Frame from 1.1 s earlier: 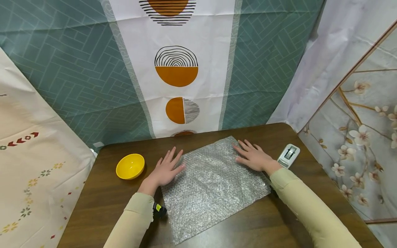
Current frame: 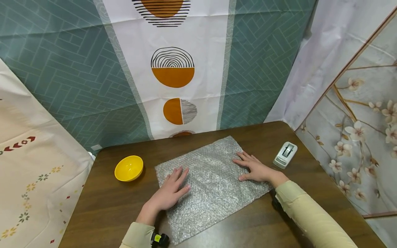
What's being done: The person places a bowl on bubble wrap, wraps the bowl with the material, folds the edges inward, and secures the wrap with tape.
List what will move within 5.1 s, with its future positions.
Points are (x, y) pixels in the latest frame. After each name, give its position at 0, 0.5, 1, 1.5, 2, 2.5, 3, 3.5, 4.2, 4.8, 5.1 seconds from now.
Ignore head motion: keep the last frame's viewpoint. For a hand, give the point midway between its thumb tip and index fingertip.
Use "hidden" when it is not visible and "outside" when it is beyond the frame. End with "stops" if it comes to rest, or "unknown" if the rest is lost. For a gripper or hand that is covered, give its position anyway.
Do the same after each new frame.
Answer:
left hand: (187, 178) (187, 180) (186, 184) (185, 188) unknown
right hand: (234, 170) (232, 170) (232, 174) (236, 176) (240, 177) stops

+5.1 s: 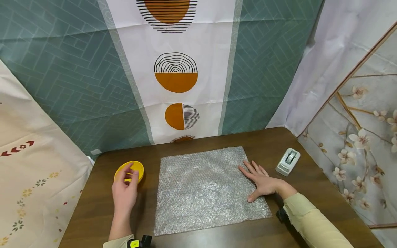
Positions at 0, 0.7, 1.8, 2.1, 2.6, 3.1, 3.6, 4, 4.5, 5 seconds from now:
yellow bowl: (130, 174) (129, 175) (132, 171) (143, 168) (180, 170) (208, 175) (212, 177) stops
left hand: (134, 168) (115, 180) (120, 179) (130, 174) (168, 173) (195, 175) (200, 176) stops

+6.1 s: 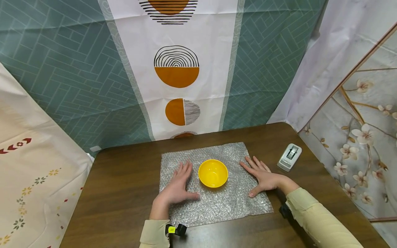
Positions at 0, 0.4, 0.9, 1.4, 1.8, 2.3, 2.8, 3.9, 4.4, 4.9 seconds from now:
right hand: (242, 178) (243, 178) (243, 178) (242, 178) (242, 178) (248, 172) (258, 173) (239, 177) (236, 174) (228, 173)

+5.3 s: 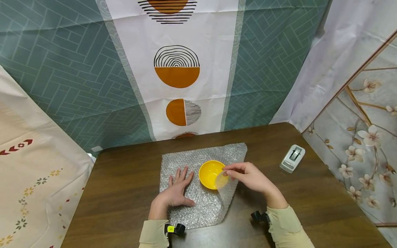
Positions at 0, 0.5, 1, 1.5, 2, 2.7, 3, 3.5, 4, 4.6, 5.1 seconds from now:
left hand: (192, 188) (193, 188) (192, 188) (193, 189) (191, 179) (207, 181) (209, 184) (212, 184) stops
right hand: (224, 173) (217, 175) (215, 171) (213, 185) (213, 189) (212, 187) (212, 187) (211, 187) (219, 182) (245, 147) (242, 151)

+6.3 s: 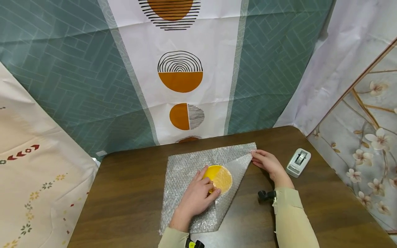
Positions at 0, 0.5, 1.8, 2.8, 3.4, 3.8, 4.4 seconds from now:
left hand: (215, 192) (216, 192) (216, 191) (215, 191) (214, 189) (212, 184) (212, 183)
right hand: (250, 152) (247, 153) (228, 168) (222, 178) (222, 181) (219, 185) (215, 188)

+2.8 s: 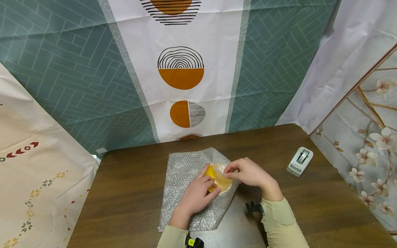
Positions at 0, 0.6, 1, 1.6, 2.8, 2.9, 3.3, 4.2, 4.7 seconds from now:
left hand: (216, 190) (214, 188) (213, 183) (212, 182) (212, 182) (211, 182) (206, 179) (161, 165) (160, 166)
right hand: (223, 177) (223, 180) (220, 184) (216, 187) (220, 192) stops

